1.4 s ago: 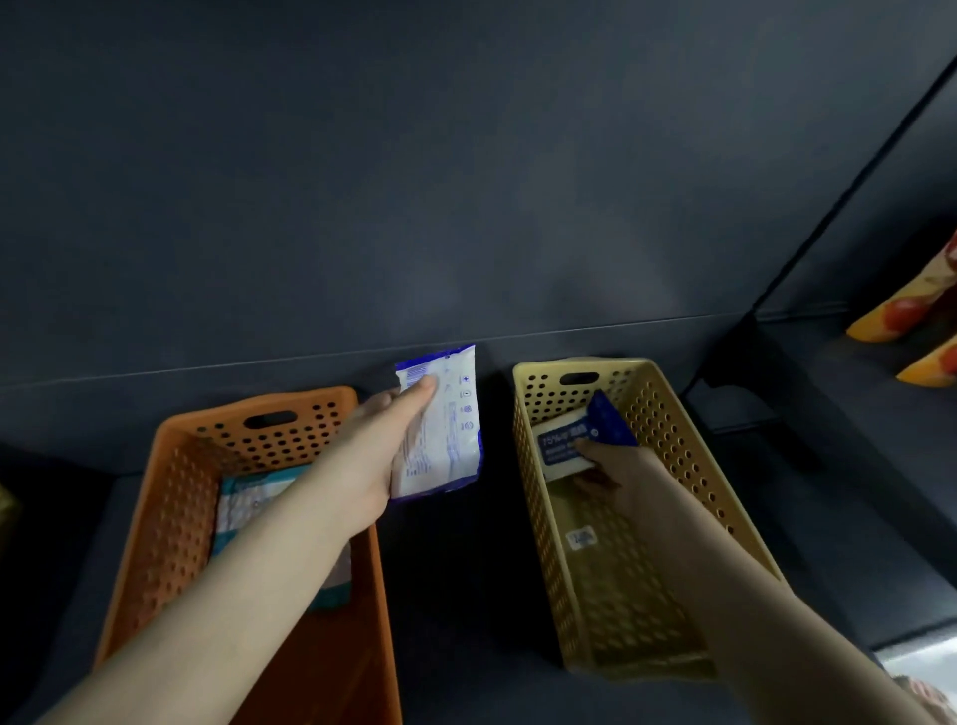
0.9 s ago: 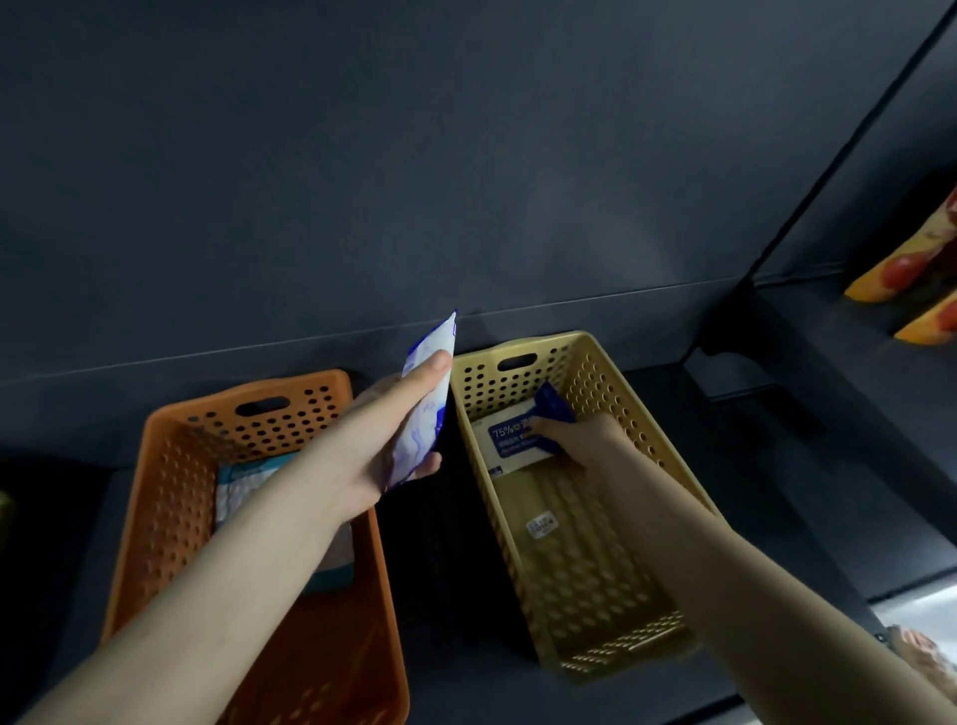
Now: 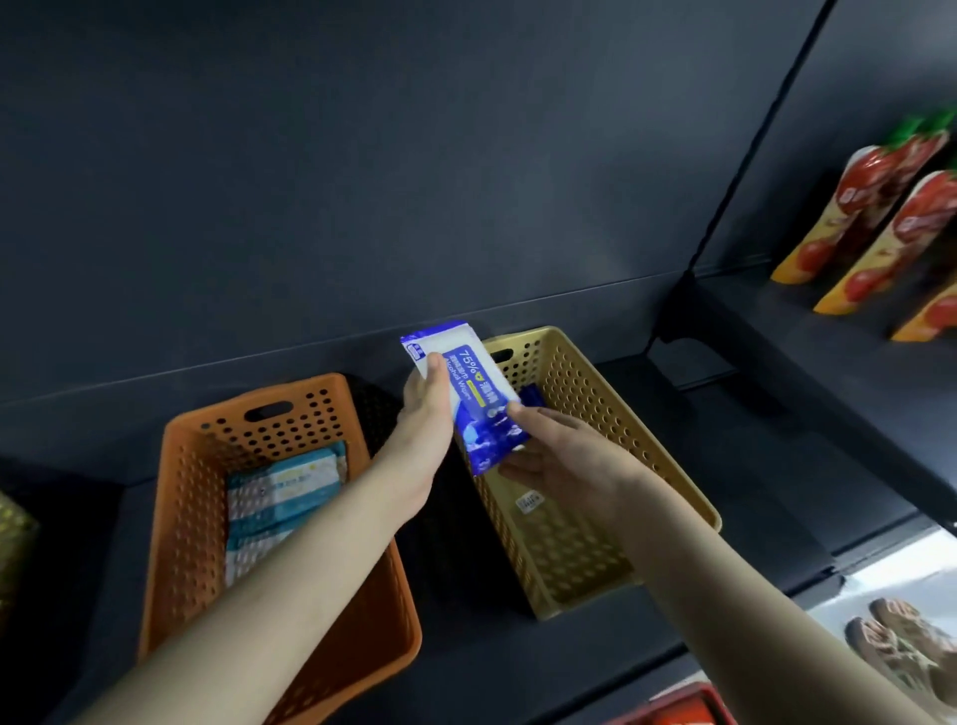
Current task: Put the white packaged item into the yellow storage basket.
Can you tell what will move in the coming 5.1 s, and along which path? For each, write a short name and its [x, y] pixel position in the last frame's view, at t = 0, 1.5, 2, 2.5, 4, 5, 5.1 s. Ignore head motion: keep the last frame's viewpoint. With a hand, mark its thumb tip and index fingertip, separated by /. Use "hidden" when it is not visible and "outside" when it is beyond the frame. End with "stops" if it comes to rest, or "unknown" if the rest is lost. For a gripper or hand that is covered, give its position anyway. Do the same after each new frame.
white and blue alcohol wipes pack: [465, 396] [524, 472] [548, 488] stops
left hand: [435, 341]/[442, 358] [459, 394]/[443, 361] [374, 467]/[373, 413] outside outside outside outside
right hand: [503, 410]/[492, 424] [540, 477]/[532, 442] [550, 485]/[560, 422] outside outside outside outside

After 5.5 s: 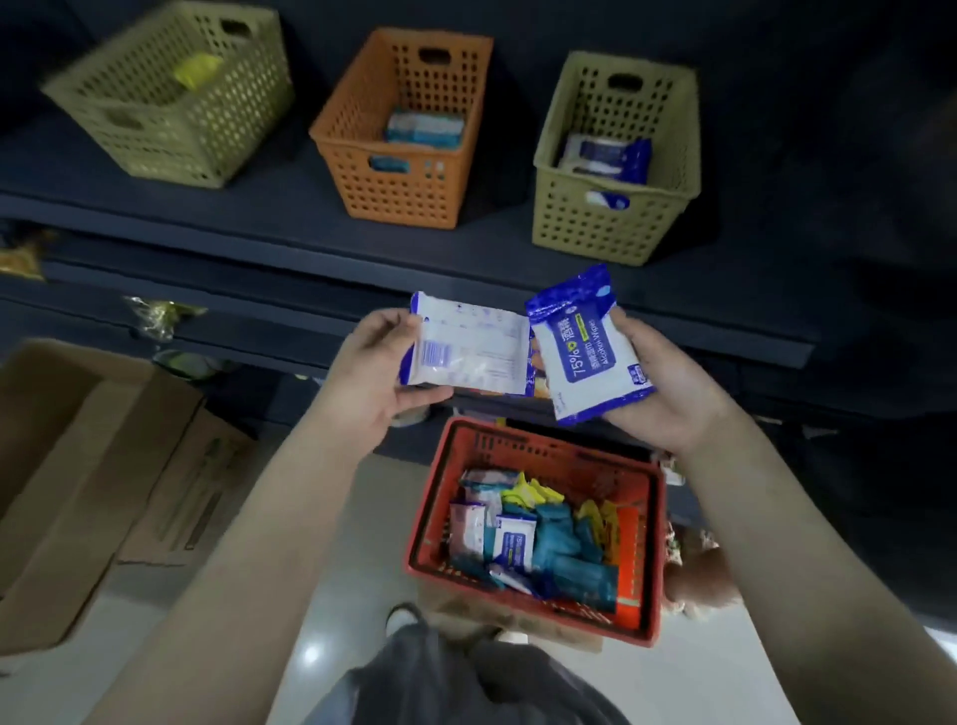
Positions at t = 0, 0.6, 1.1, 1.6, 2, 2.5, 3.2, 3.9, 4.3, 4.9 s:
white and blue alcohol wipes pack: [588, 344] [660, 153] [636, 129] [611, 143] stops
white and blue alcohol wipes pack: [471, 344] [489, 110] [512, 44] [521, 42] [558, 5] [607, 131] [594, 175] stops
left hand: [416, 319]/[422, 328] [425, 85]/[433, 63] [470, 35]/[478, 22] [474, 39]/[484, 26] [517, 24]/outside [568, 96]/[573, 55] [566, 116]/[574, 73] [562, 121]/[571, 77] [559, 66]/[562, 30] [481, 421]/[494, 405]
right hand: [606, 315]/[562, 322] [676, 140]/[684, 124] [635, 137]/[639, 142] [618, 144]/[624, 157] [666, 19]/[616, 85] [620, 137]/[653, 100] [600, 181]/[614, 156] [598, 175]/[611, 142] [656, 84]/[682, 50] [597, 446]/[605, 426]

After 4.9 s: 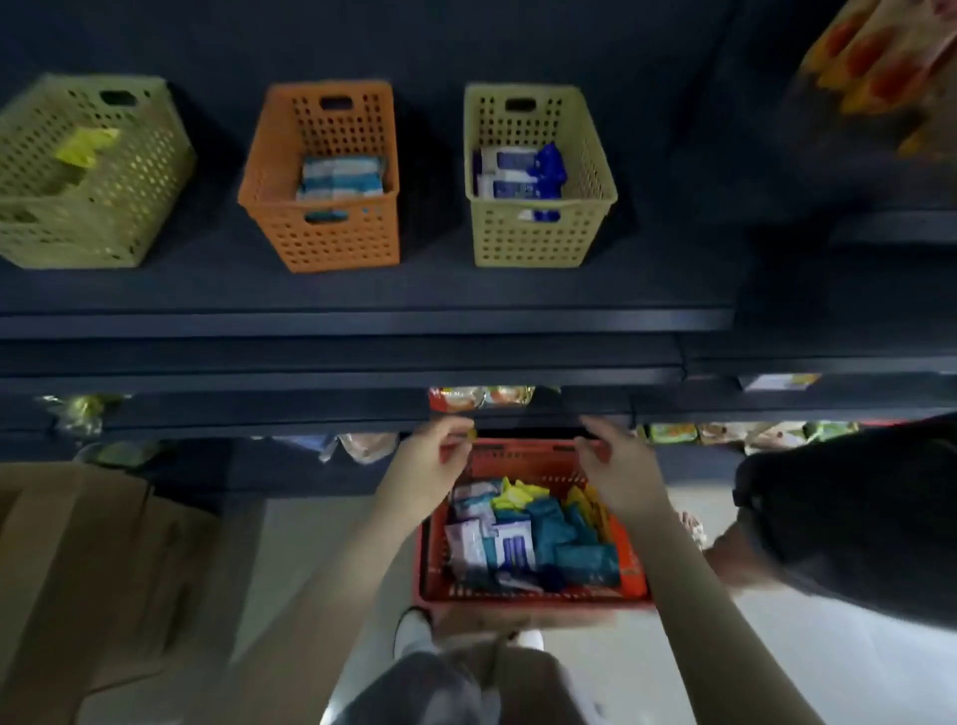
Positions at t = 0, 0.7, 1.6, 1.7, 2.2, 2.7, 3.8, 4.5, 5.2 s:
white and blue alcohol wipes pack: [513, 547] [511, 541] [528, 531] [537, 520] [541, 431] [583, 239] [509, 140] [514, 152] [514, 152]
white and blue alcohol wipes pack: [467, 550] [466, 531] [477, 526] [478, 517] [435, 434] [422, 272] [430, 91] [450, 84] [521, 184]
left hand: [466, 444]/[475, 425] [476, 538]/[468, 524] [478, 523]/[470, 523] [476, 506]/[470, 503] [463, 401]/[443, 404] [411, 228]/[444, 247] [421, 90]/[415, 79] [412, 58]/[428, 70] [447, 62]/[462, 91]
right hand: [577, 440]/[579, 419] [522, 534]/[527, 526] [535, 529]/[546, 517] [547, 511]/[553, 501] [579, 404]/[574, 392] [593, 237]/[606, 208] [523, 134]/[526, 111] [500, 78]/[496, 105] [526, 164]/[538, 136]

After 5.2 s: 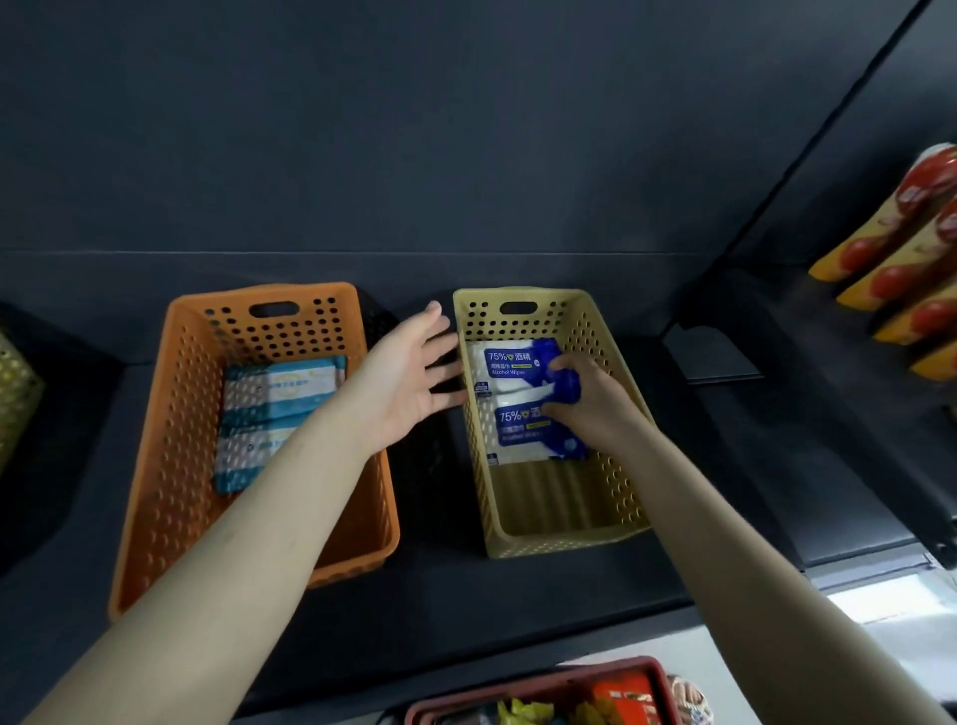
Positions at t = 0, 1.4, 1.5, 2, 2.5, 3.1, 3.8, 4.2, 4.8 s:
left hand: [445, 307]/[455, 318] [543, 723]/[555, 649] outside outside outside outside outside outside outside
right hand: [541, 404]/[549, 361] [741, 700]/[727, 623] outside outside outside outside outside outside outside

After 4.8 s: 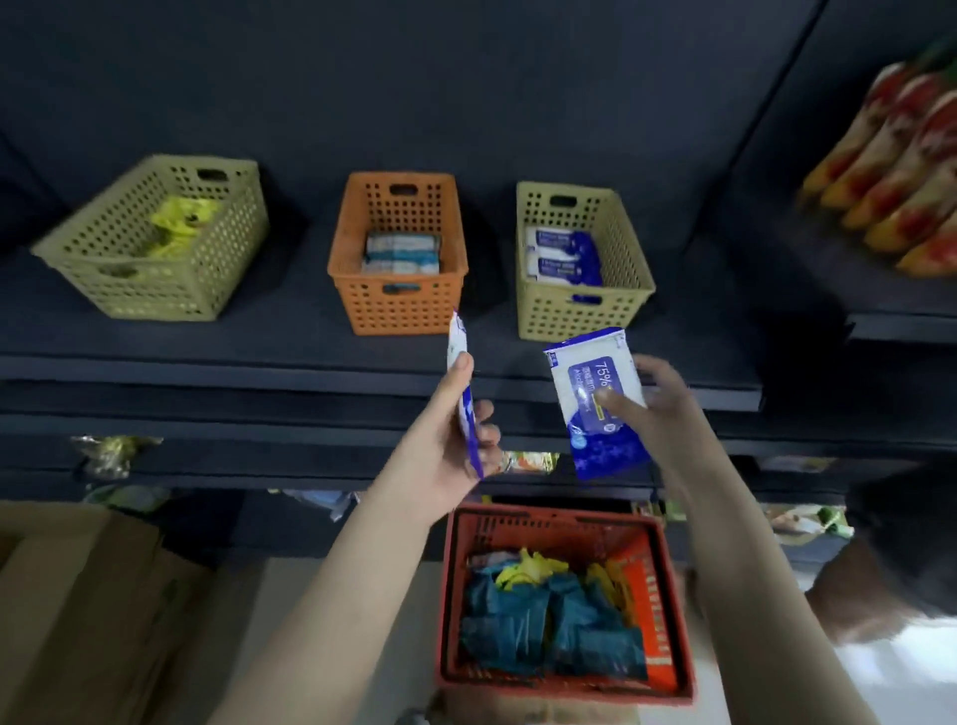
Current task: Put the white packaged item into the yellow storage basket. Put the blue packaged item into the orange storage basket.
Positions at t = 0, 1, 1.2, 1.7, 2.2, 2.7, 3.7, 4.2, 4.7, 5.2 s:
white and blue alcohol wipes pack: [600, 402] [572, 209] [561, 229] [557, 236] stops
white and blue alcohol wipes pack: [464, 395] [482, 179] [473, 174] [477, 171] [543, 179] [559, 258] [565, 267] stops
left hand: [479, 352]/[493, 372] [471, 162]/[473, 168] [457, 157]/[456, 163] [456, 162]/[451, 167] [513, 183]/[514, 180] [499, 165]/[511, 194] [522, 186]/[520, 181] [545, 362]/[557, 339] [504, 588]/[505, 569] [510, 614]/[490, 591]
right hand: [596, 387]/[613, 367] [572, 198]/[571, 193] [559, 220]/[554, 209] [555, 239]/[553, 228] [551, 185]/[559, 191] [564, 249]/[586, 231] [583, 222]/[595, 200] [650, 389]/[661, 360] [606, 605]/[611, 587] [572, 616]/[581, 603]

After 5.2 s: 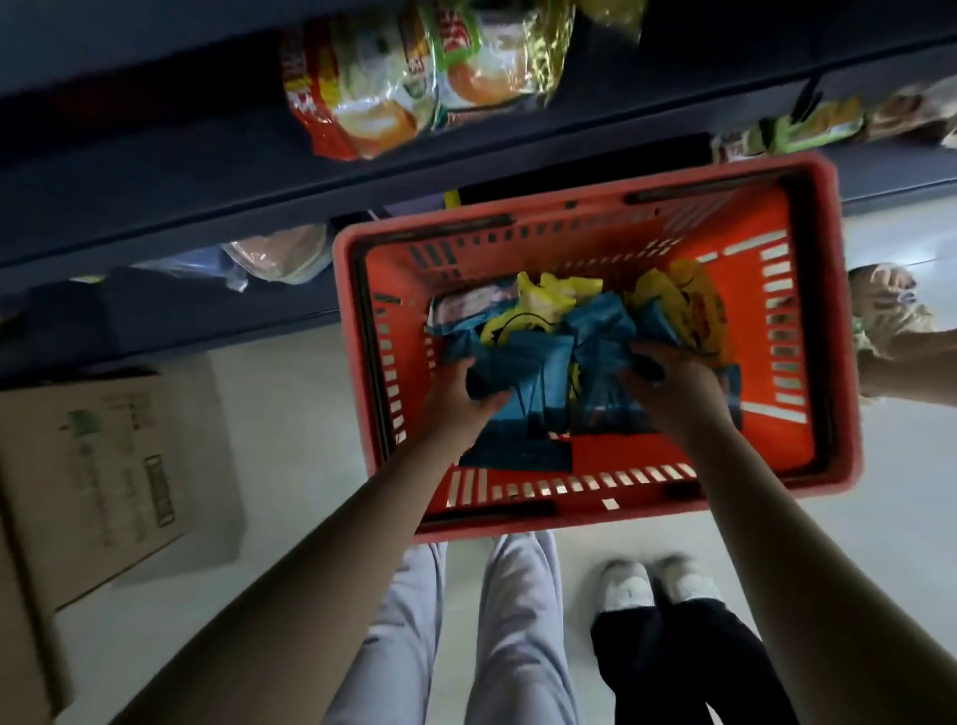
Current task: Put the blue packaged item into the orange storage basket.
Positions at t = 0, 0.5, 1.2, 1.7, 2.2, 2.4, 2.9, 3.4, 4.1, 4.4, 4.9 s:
left hand: [509, 392]/[474, 358] [500, 397]/[489, 388] unknown

